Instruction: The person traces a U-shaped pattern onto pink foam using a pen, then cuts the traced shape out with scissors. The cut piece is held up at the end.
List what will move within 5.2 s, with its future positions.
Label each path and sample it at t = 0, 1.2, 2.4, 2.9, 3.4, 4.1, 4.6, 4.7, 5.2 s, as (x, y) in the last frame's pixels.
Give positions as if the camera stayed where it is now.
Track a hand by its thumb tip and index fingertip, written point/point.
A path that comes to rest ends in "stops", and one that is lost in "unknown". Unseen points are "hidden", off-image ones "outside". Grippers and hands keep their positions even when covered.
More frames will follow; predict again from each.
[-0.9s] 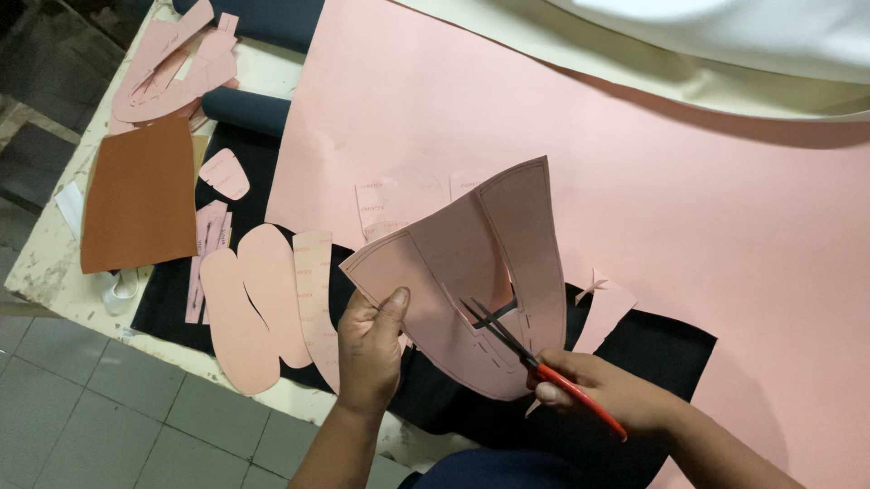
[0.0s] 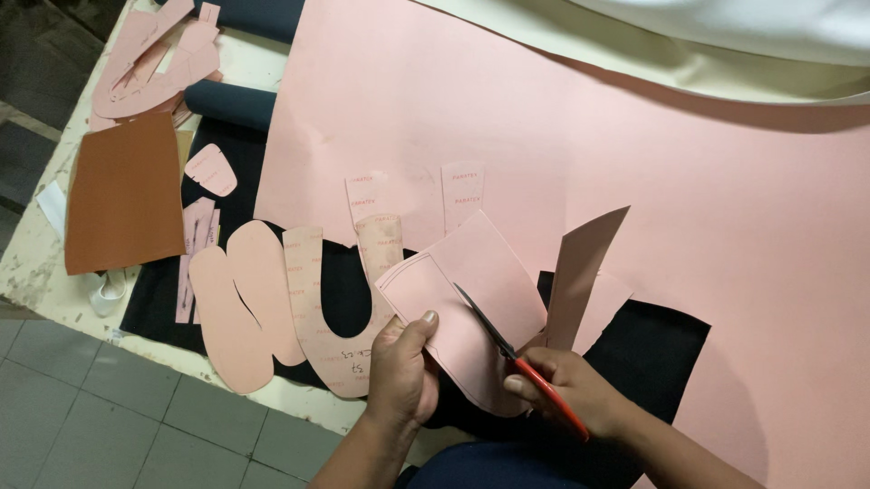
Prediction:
red-handled scissors: (517, 360) (529, 378) (595, 314) (522, 383) (509, 343) (512, 348) (517, 354) (520, 354) (579, 376)
U-shaped pink foam piece: (476, 310) (482, 320) (495, 242) (400, 201) (428, 212) (435, 221) (444, 235) (435, 217) (437, 218)
rectangular pink foam offcut: hidden hidden hidden hidden hidden hidden (452, 275) (451, 285) (526, 386)
left hand: (429, 313)/(440, 299) (429, 314)/(440, 291) (481, 348)/(489, 322) (425, 279)/(429, 262) (448, 296)/(463, 284) (460, 305)/(474, 303) (457, 311)/(472, 309) (456, 317)/(472, 321) (493, 414)/(495, 399)
right hand: (506, 379)/(517, 391) (517, 410)/(532, 408) (547, 341)/(543, 315) (510, 413)/(517, 408) (488, 366)/(498, 357) (494, 368)/(508, 378) (498, 375)/(513, 382) (504, 380)/(518, 388) (543, 402)/(543, 376)

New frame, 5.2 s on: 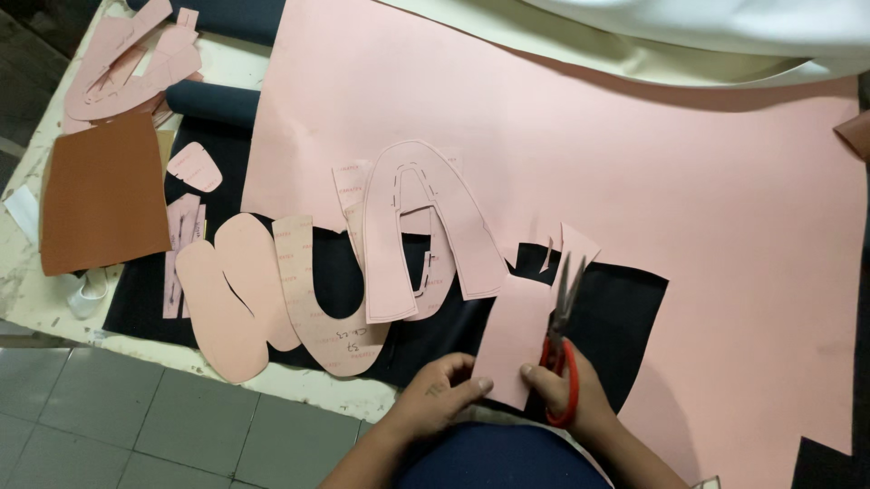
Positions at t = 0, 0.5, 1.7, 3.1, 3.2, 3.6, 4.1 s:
red-handled scissors: (557, 340) (612, 371) (598, 295) (597, 290) stops
U-shaped pink foam piece: (419, 204) (423, 204) (484, 281) (476, 250) stops
rectangular pink foam offcut: (513, 340) (560, 355) stops
left hand: (482, 381)/(483, 371) (379, 304)/(361, 296) (418, 269)/(442, 273) (431, 245)/(432, 237) (431, 246)/(431, 238) (429, 247)/(431, 235) (427, 243)/(431, 230)
right hand: (527, 366)/(525, 345) (582, 393)/(615, 390) (555, 330)/(538, 302) (573, 303)/(612, 294) stops

